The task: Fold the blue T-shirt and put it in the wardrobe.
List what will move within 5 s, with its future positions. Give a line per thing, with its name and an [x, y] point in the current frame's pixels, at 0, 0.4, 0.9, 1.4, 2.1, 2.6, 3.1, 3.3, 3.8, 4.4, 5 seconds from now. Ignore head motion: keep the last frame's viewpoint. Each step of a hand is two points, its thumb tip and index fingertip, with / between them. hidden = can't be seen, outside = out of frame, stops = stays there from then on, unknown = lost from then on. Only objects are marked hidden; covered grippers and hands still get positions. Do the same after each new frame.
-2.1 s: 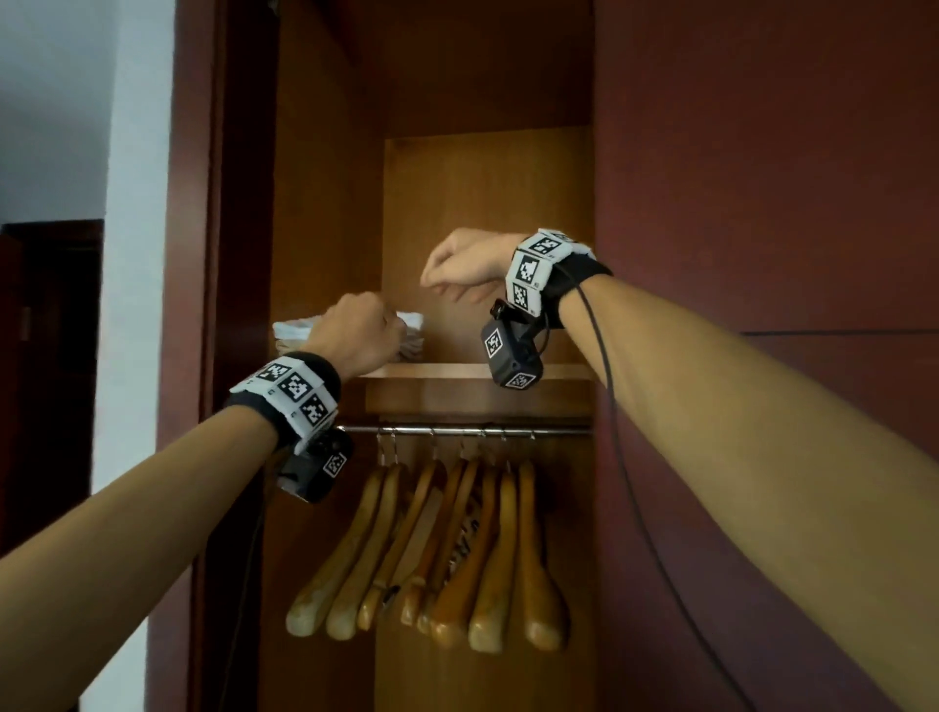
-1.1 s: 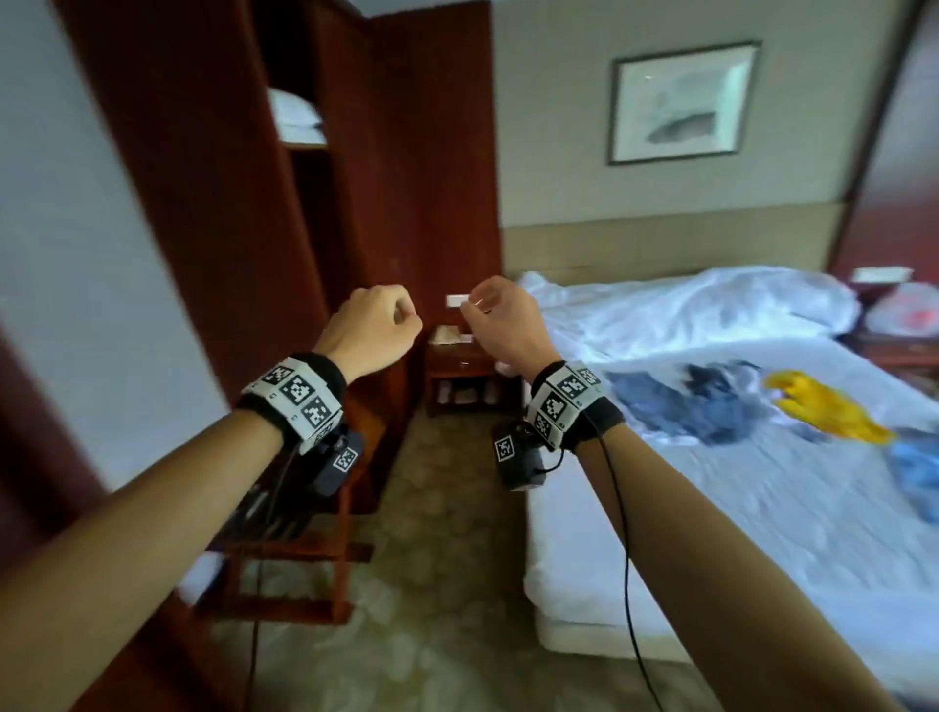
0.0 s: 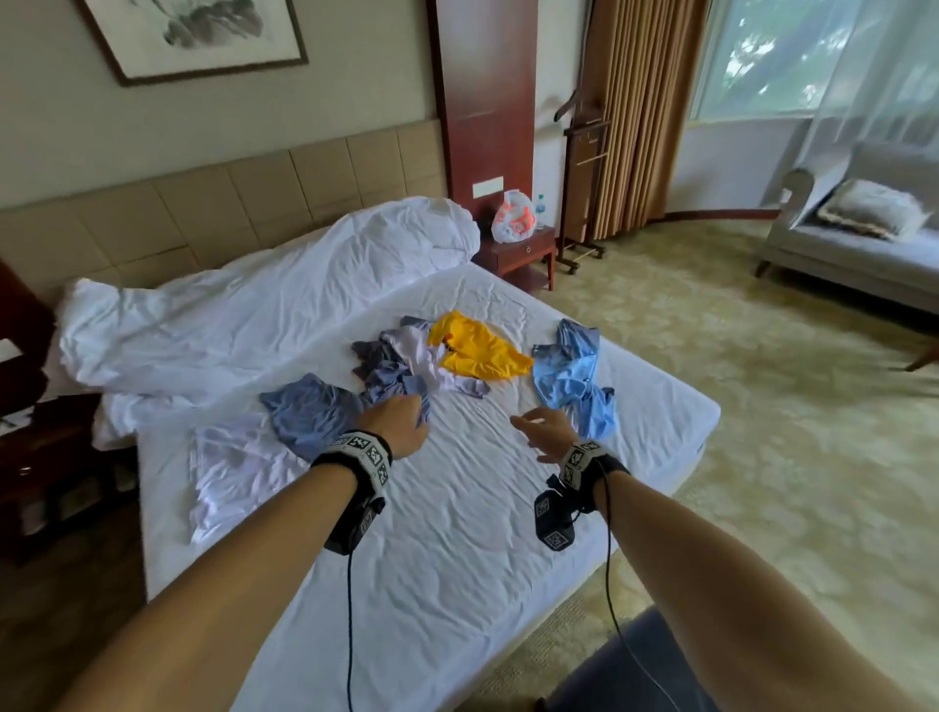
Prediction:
light blue printed T-shirt: [572, 379] [572, 379] [572, 379] [572, 379] [573, 399] [557, 477] [530, 466] [521, 456] [508, 463] [519, 466] [542, 480]
left hand: [424, 419]/[410, 422] [423, 393]/[414, 394] [454, 367]/[445, 365] [526, 434]/[519, 434] [523, 468]/[512, 463] [549, 486]/[530, 465] [509, 448]/[517, 449] [503, 431]/[512, 434] [487, 431]/[494, 441] [538, 475]/[522, 473] [535, 425]/[546, 409]
right hand: [508, 417]/[519, 424] [533, 404]/[544, 408] [547, 390]/[557, 390] [564, 429]/[583, 423] [541, 432]/[542, 432] [566, 463]/[573, 468] [553, 427]/[554, 430] [552, 436]/[559, 434] [550, 439]/[557, 447] [559, 391]/[552, 391] [567, 412]/[572, 417]

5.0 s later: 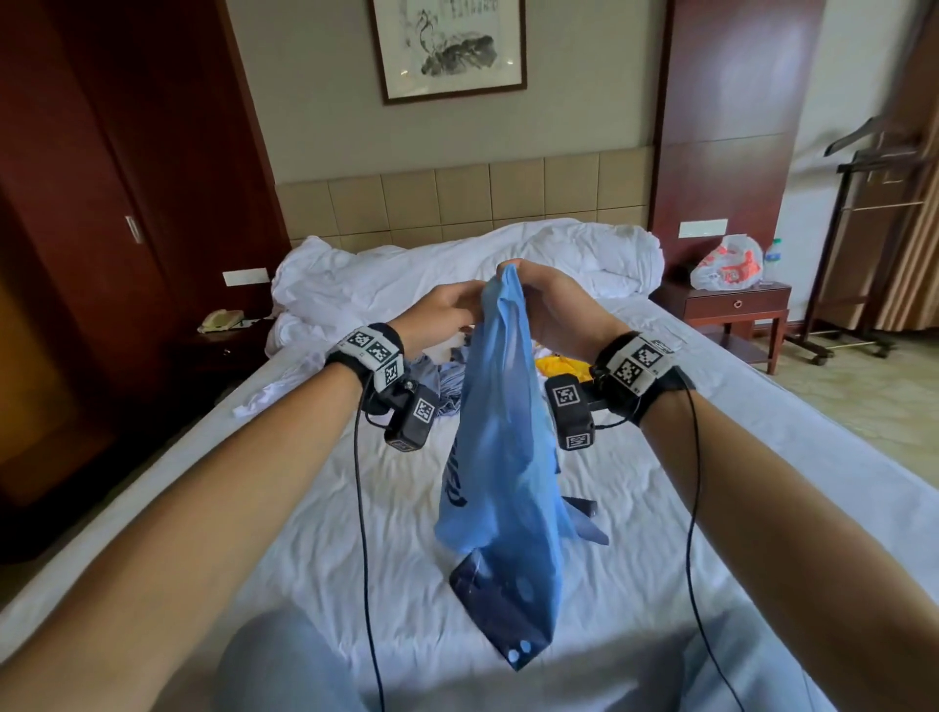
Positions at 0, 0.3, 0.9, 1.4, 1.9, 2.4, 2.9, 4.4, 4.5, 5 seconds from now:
light blue printed T-shirt: [506, 462] [515, 467] [490, 439] [470, 452] [463, 443] [461, 454] [454, 454] [516, 375] [524, 358] [553, 379]
left hand: [476, 320]/[502, 300] [481, 286]/[488, 286] [414, 208]/[427, 212] [379, 226]/[387, 237] [367, 191]/[380, 199] [329, 200]/[332, 205] [309, 242]/[320, 232] [351, 130]/[347, 174] [343, 89]/[344, 135] outside/[327, 57]
right hand: [500, 276]/[504, 286] [520, 266]/[522, 271] [490, 363]/[488, 349] [507, 335]/[512, 342] [526, 430]/[525, 440] [527, 401]/[522, 396] [550, 368]/[550, 383] [660, 167]/[650, 180] [678, 122]/[668, 133] [749, 22]/[730, 43]

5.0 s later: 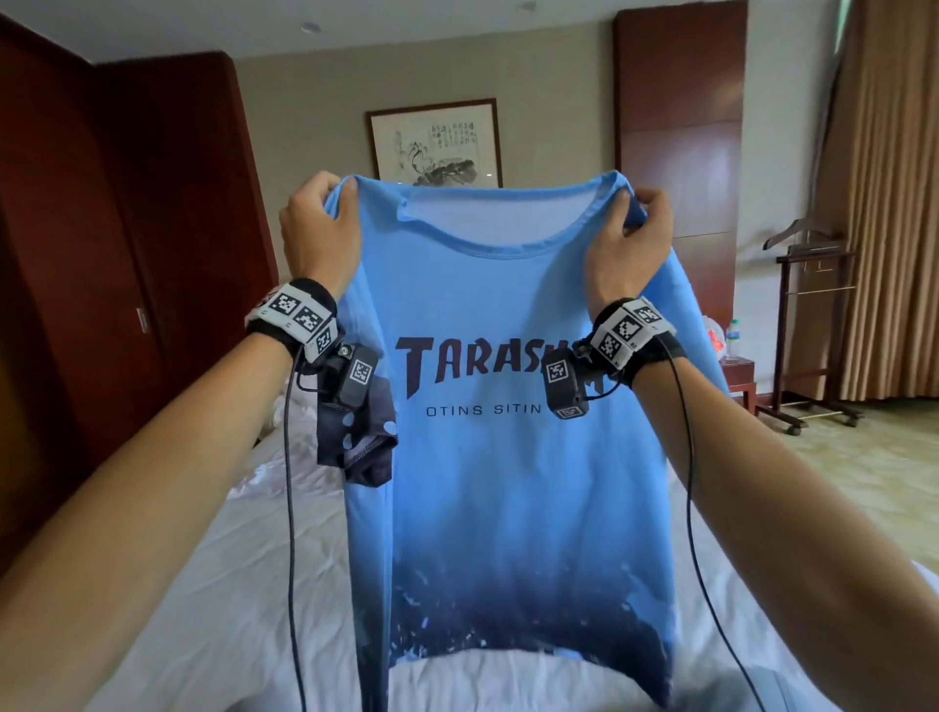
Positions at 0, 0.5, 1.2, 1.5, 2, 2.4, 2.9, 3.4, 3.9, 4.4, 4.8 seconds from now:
light blue printed T-shirt: [506, 440] [500, 526] [499, 581] [501, 601] [505, 625] [519, 618] [534, 606] [540, 597] stops
left hand: [346, 182]/[343, 216] [386, 354]/[375, 374] [407, 458]/[398, 473] [417, 486]/[406, 495] [418, 511]/[415, 504] [527, 515]/[524, 508] [598, 548]/[583, 516] [611, 538]/[587, 505] [609, 553]/[589, 506] [612, 560]/[591, 508] [612, 556]/[597, 522]
right hand: [629, 195]/[622, 204] [581, 344]/[580, 350] [538, 446]/[539, 452] [532, 477]/[534, 482] [528, 494]/[540, 487] [605, 527]/[620, 519] [641, 493]/[646, 498] [662, 500]/[663, 489] [663, 519]/[669, 501] [662, 519]/[669, 526] [593, 488]/[599, 493]

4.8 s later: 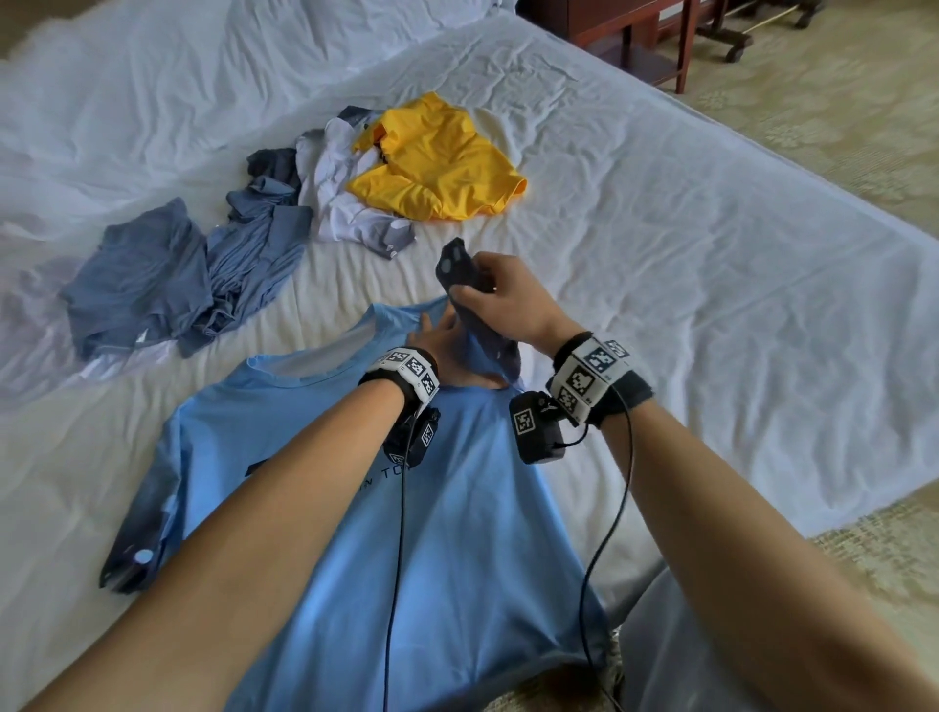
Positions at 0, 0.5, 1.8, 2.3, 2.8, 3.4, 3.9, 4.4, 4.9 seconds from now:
light blue printed T-shirt: [403, 499] [361, 550] [382, 531] [318, 575] [369, 554] [372, 544] [368, 547] [373, 528] [364, 551]
left hand: [510, 381]/[486, 314] [297, 455]/[259, 406] outside/[36, 536] outside/[7, 440] [150, 541]/[137, 543] [148, 546]/[144, 534] [147, 549]/[143, 541] [150, 541]/[149, 527] [173, 577]/[157, 582]
right hand: [457, 290]/[472, 295] [371, 377]/[371, 383] [107, 541]/[149, 483] [71, 429]/[115, 465] [222, 481]/[214, 473] [229, 433]/[249, 447] [234, 446]/[256, 411] [172, 467]/[180, 425] [177, 527]/[180, 468]

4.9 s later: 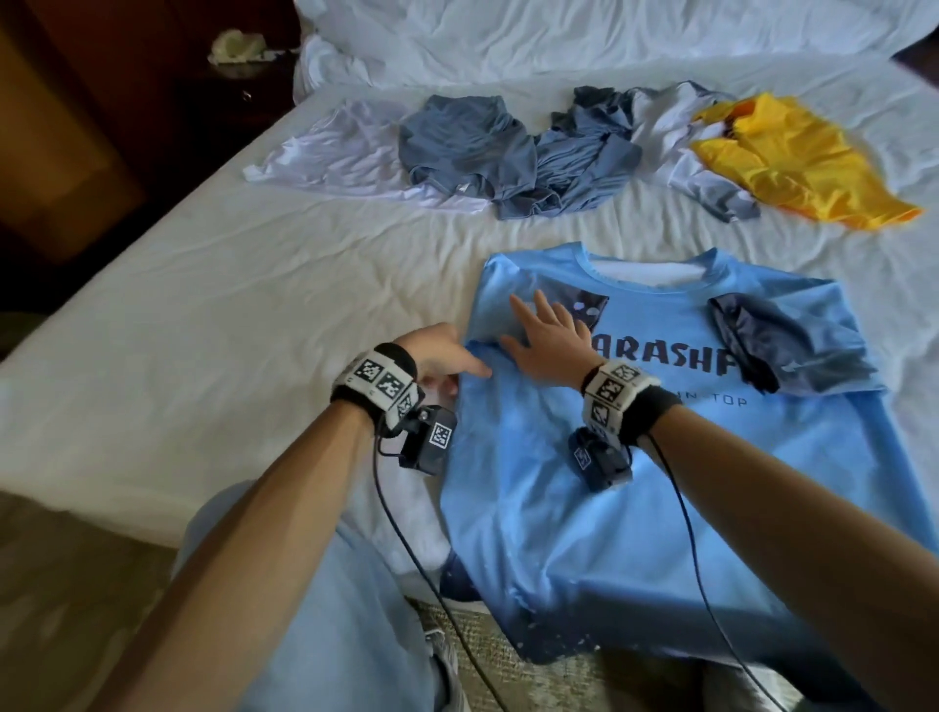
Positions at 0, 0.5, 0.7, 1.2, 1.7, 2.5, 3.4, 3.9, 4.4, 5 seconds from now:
light blue printed T-shirt: [682, 448] [686, 459] [676, 468] [676, 479] [670, 466] [681, 482] [661, 480] [725, 506] [694, 478] [696, 483]
left hand: [491, 376]/[473, 373] [459, 482]/[456, 478] [446, 488]/[436, 480] [426, 539]/[379, 528] [642, 466]/[628, 443] [722, 535]/[727, 458] [725, 542]/[729, 459] [926, 695]/[867, 644] [848, 584]/[817, 536] [864, 610]/[858, 560]
right hand: [503, 339]/[514, 296] [498, 464]/[510, 413] [496, 480]/[505, 423] [520, 498]/[520, 431] [821, 486]/[849, 456] [929, 616]/outside outside/[889, 709] [931, 591]/[893, 586] [851, 547]/[837, 552] [860, 557]/[851, 579]

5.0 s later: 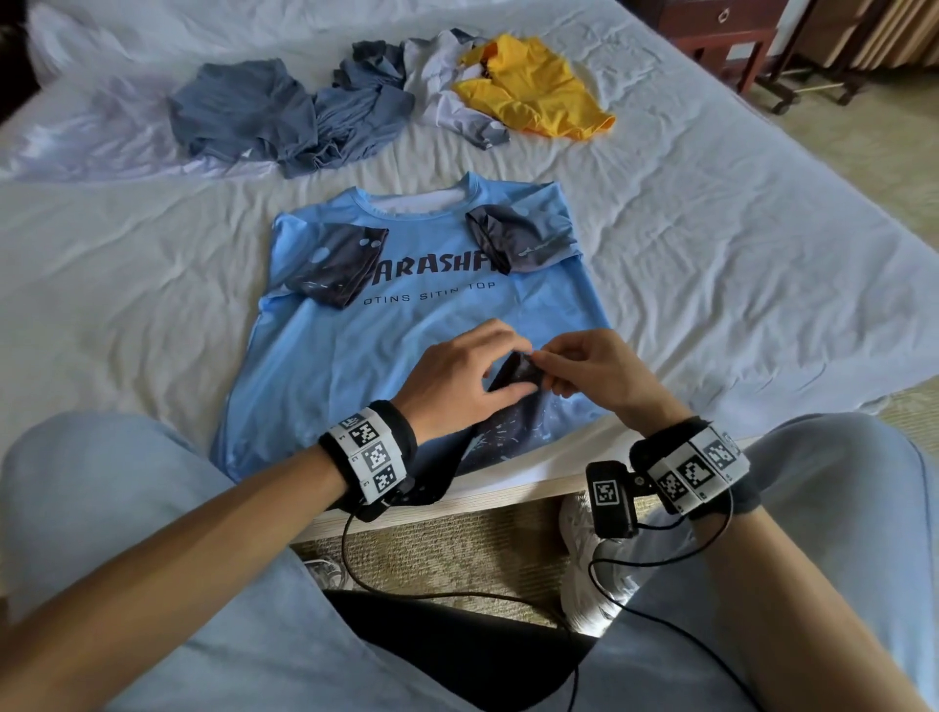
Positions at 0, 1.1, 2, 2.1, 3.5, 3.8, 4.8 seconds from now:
light blue printed T-shirt: [418, 335] [424, 336] [425, 335] [428, 336] [407, 317] [417, 294] [427, 261]
left hand: [530, 383]/[525, 354] [465, 414]/[443, 404] [312, 536]/[307, 521] [289, 545]/[287, 533] [227, 291]/[220, 304] [240, 226]/[242, 233] [278, 208]/[269, 177]
right hand: [537, 355]/[538, 372] [497, 299]/[497, 304] [498, 248]/[492, 245] [501, 250]/[495, 249] [567, 212]/[560, 212] [564, 193]/[555, 189] [564, 168]/[556, 170]

